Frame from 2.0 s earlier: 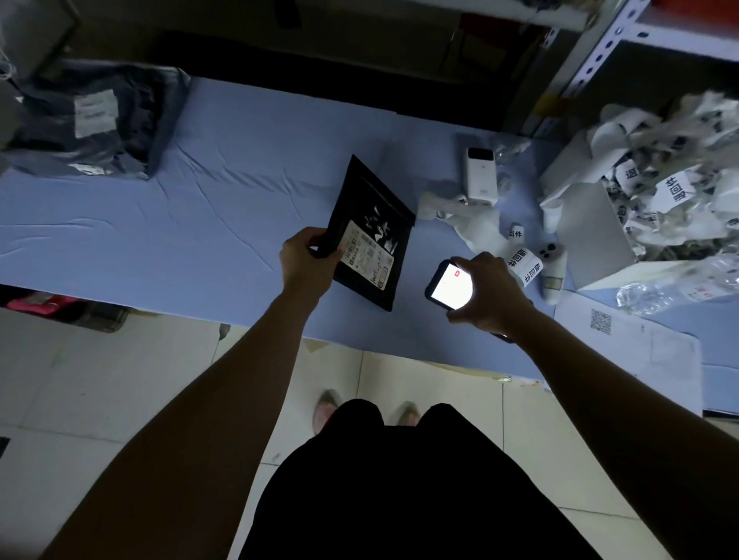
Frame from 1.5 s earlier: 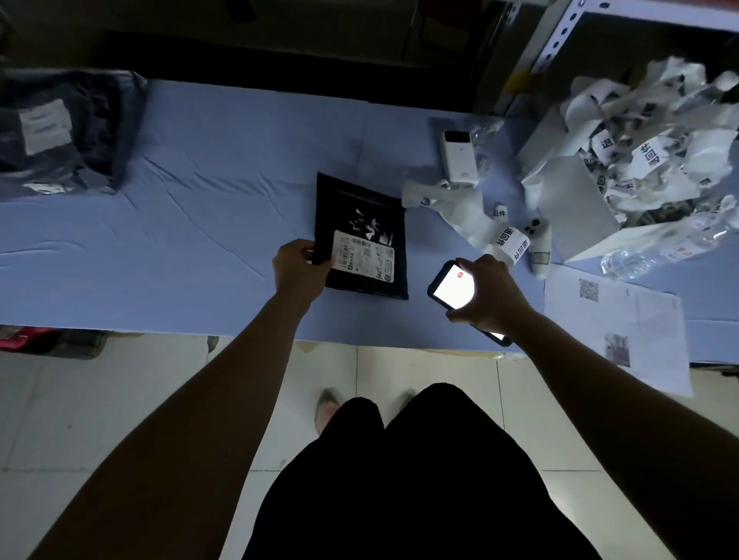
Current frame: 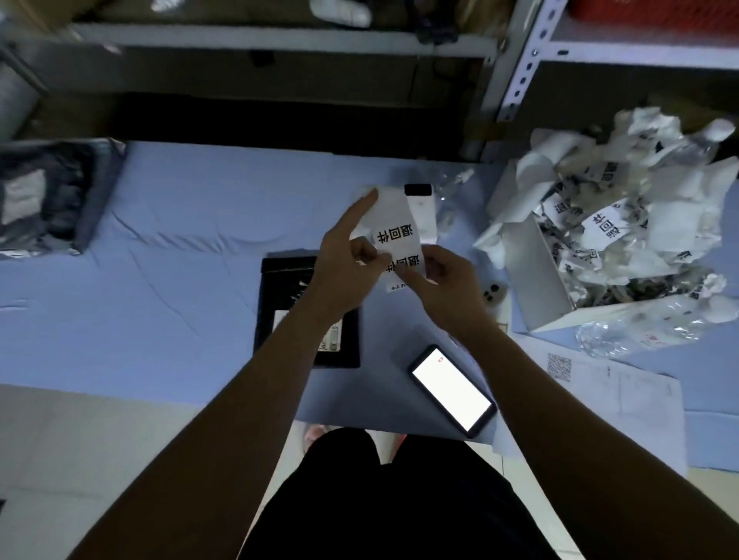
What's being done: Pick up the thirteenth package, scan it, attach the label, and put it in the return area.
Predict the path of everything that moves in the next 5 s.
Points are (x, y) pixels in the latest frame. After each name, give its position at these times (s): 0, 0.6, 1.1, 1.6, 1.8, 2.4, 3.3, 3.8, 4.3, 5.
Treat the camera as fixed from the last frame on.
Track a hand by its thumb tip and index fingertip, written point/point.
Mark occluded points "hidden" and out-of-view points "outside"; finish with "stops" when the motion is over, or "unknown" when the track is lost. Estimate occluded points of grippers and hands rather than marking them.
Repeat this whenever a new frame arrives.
small black package: (296, 307) (296, 307) (296, 307) (296, 307) (296, 307) (296, 307) (296, 307) (301, 310) (265, 338) outside
strip of return labels: (396, 237) (335, 266) (330, 269) (367, 280) (376, 293) (376, 301) stops
white return label sticker: hidden hidden hidden (316, 242) (319, 249) (309, 276) (302, 289) (311, 292) (264, 314) outside
left hand: (386, 259)/(374, 200) (324, 252)/(328, 245) (310, 249)/(315, 244) (297, 228)/(300, 221) (306, 233)/(303, 221) (281, 263)/(279, 250) (291, 295)/(297, 286) (272, 307)/(264, 288) (230, 342)/(221, 312) outside
right hand: (401, 266)/(401, 255) (336, 255)/(332, 257) (327, 259)/(328, 255) (376, 279)/(374, 287) (380, 272)/(396, 263) (319, 276)/(322, 265) (307, 287)/(308, 288) (330, 300)/(341, 294) (284, 339)/(293, 318) outside

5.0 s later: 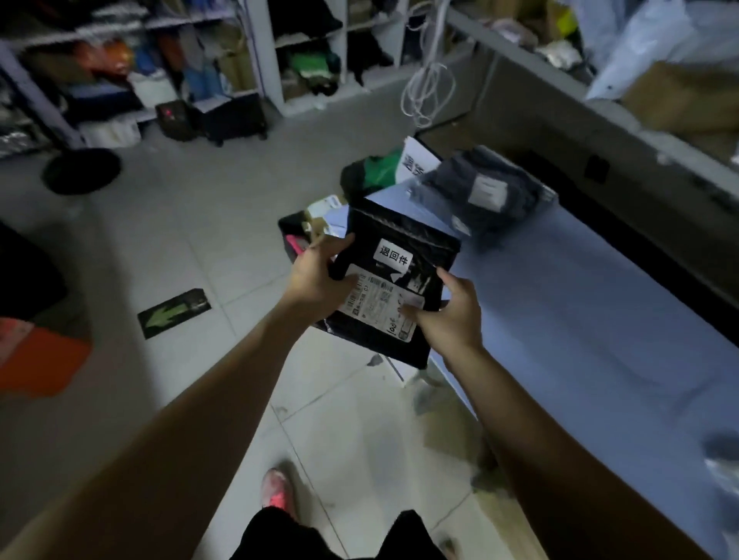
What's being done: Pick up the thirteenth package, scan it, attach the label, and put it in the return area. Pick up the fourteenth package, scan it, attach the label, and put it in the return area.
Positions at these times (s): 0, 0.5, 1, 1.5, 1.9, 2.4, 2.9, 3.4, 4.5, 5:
small black package: (387, 284) (261, 215) (299, 171) (328, 196) (335, 210) stops
crumpled dark gray package: (479, 194) (479, 194) (479, 194) (479, 194) (479, 194) (479, 194) (479, 194) (479, 194) (484, 214) (560, 293)
white return label sticker: (394, 255) (267, 197) (305, 161) (334, 190) (341, 206) (343, 207) (343, 207) (343, 207) (343, 207) hidden
left hand: (350, 277)/(350, 237) (228, 200)/(236, 176) (281, 165)/(288, 150) (315, 189)/(325, 180) (322, 200)/(332, 193) (340, 133)/(352, 123) (353, 92)/(373, 83) (394, 153)/(403, 142) (460, 197)/(454, 190) (534, 288)/(532, 277)
right hand: (400, 305)/(434, 264) (267, 229)/(287, 216) (297, 177)/(310, 172) (328, 200)/(345, 200) (331, 219)/(348, 217) (356, 165)/(370, 158) (371, 142)/(398, 134) (430, 200)/(464, 185) (495, 206)/(516, 218) (584, 315)/(605, 324)

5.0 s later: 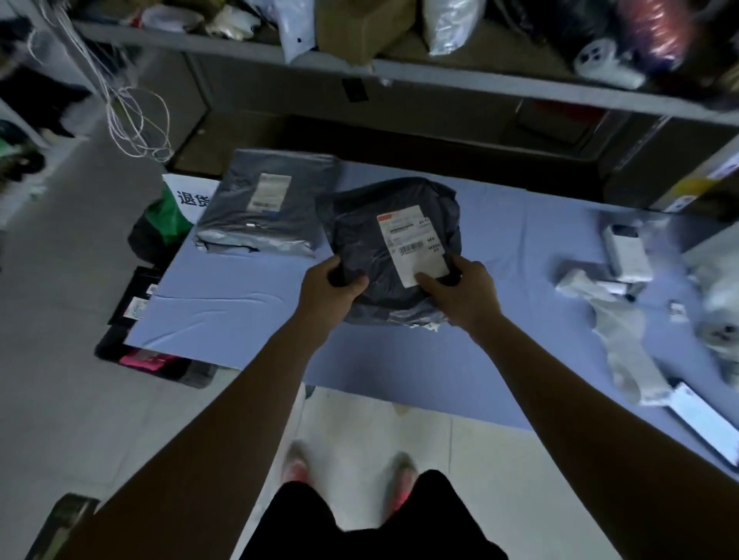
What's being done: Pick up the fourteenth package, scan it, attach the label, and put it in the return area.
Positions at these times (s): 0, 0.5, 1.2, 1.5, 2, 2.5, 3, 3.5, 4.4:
crumpled dark gray package: (393, 251) (527, 369) (579, 375) (567, 369) (570, 359) (570, 348) (570, 344) (564, 327) (571, 325)
handheld phone scanner: (704, 421) (704, 421) (704, 421) (687, 411) (693, 403) (690, 376) (708, 383) (706, 382) (719, 405)
left hand: (367, 279)/(359, 267) (491, 394)/(488, 374) (575, 391)/(528, 351) (570, 388)/(541, 343) (565, 371)/(538, 327) (559, 358)/(537, 315) (555, 348)/(531, 308) (545, 335)/(524, 292) (584, 347)/(557, 337)
right hand: (418, 274)/(437, 263) (562, 413)/(576, 396) (652, 401)/(648, 376) (685, 428)/(696, 383) (683, 409)/(700, 386) (695, 407)/(689, 345) (710, 412)/(705, 350) (706, 418)/(700, 352) (695, 410)/(724, 380)

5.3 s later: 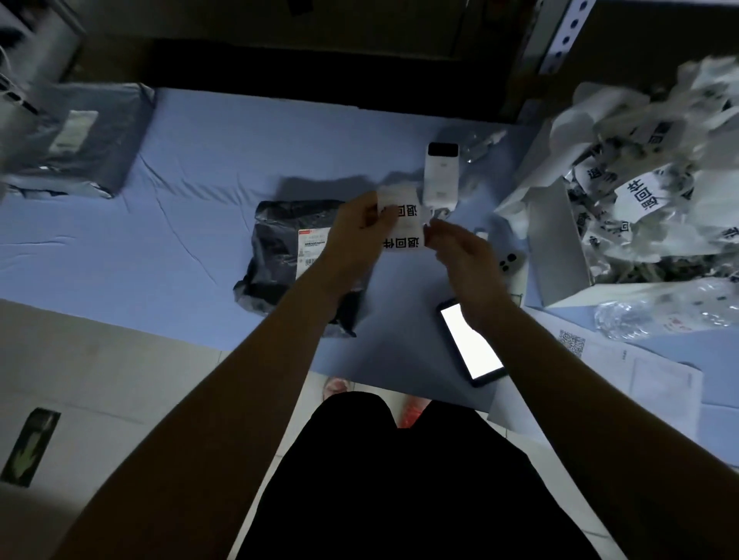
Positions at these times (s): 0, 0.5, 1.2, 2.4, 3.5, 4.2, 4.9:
crumpled dark gray package: (294, 263) (294, 263) (294, 263) (294, 263) (308, 281) (3, 292) outside
strip of return labels: (402, 217) (391, 212) (384, 219) (401, 246) stops
white return label sticker: hidden hidden hidden (305, 222) (314, 250) (9, 241) outside
left hand: (391, 212)/(395, 210) (387, 218)/(386, 198) (358, 216)/(361, 224) (275, 218)/(270, 196) (279, 279)/(266, 259) outside outside
right hand: (430, 241)/(423, 227) (397, 210)/(420, 170) (373, 226)/(374, 182) (293, 224)/(304, 211) (319, 291)/(350, 273) (34, 300)/(68, 259) outside

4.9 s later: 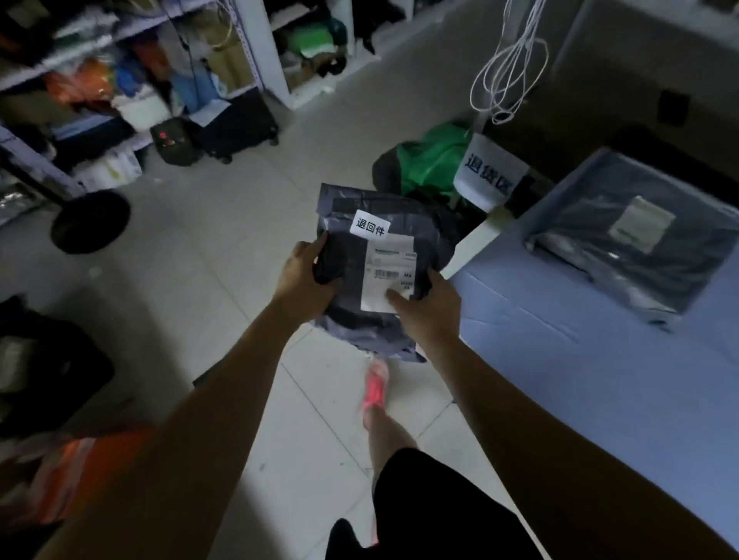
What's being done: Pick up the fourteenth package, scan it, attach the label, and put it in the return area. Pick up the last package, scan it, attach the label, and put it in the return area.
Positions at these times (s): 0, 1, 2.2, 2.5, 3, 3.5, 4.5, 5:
crumpled dark gray package: (381, 271) (395, 240) hidden hidden (404, 245) (404, 245) hidden hidden
large flat gray package: (637, 233) (637, 233) (637, 233) (635, 229) (617, 247) outside outside outside
white return label sticker: (369, 225) (404, 248) hidden hidden (489, 212) hidden hidden hidden
left hand: (337, 279)/(325, 231) (374, 250)/(382, 231) (549, 204)/(578, 171) (576, 227)/(585, 198) (592, 235)/(571, 217) outside/(718, 319) outside outside
right hand: (388, 293)/(411, 280) (391, 265)/(414, 261) (637, 270)/(688, 240) (656, 276)/(707, 251) (641, 265)/(694, 263) outside outside outside

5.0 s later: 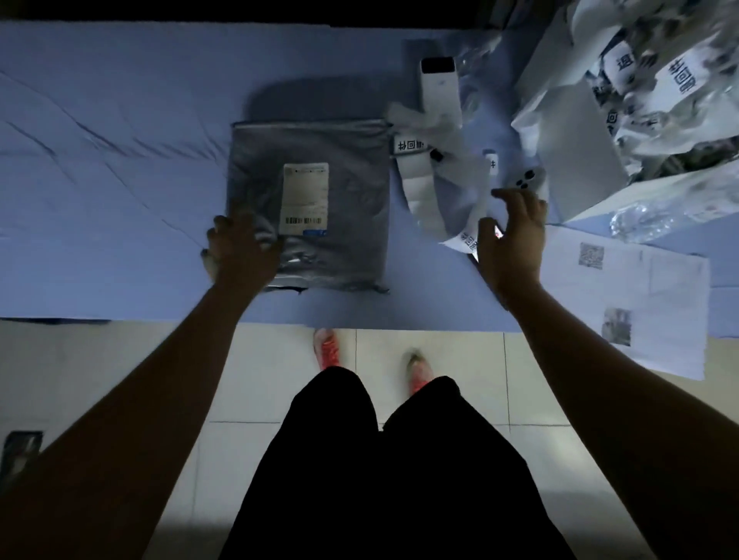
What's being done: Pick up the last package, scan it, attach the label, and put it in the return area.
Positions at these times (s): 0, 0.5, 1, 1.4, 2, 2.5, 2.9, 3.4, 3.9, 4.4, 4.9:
large flat gray package: (309, 204) (310, 211) (305, 207) (303, 209) (297, 187) (299, 177) (277, 157) (292, 162) (307, 183) stops
handheld phone scanner: (490, 245) (494, 259) (446, 215) (376, 232) (372, 210) (399, 195) (395, 220) (426, 219) (494, 250) (499, 245) (513, 259)
strip of return labels: (433, 185) (433, 185) (433, 185) (433, 185) (433, 185) (433, 185) (433, 185) (433, 185) (433, 185) (439, 182) (415, 119)
left hand: (284, 243)/(252, 223) (307, 277)/(270, 258) (258, 253)/(220, 238) (278, 262)/(242, 241) (263, 227)/(222, 200) (263, 217)/(215, 185) (242, 193)/(190, 163) (253, 195)/(206, 168) (414, 218)/(393, 217) (452, 228)/(453, 198) (412, 81)/(385, 48)
right hand: (490, 227)/(497, 201) (468, 270)/(506, 243) (416, 221)/(465, 192) (363, 254)/(392, 200) (366, 237)/(395, 179) (384, 224)/(418, 164) (391, 252)/(403, 189) (409, 236)/(442, 188) (465, 255)/(505, 244) (469, 242)/(507, 229) (437, 157)/(439, 163)

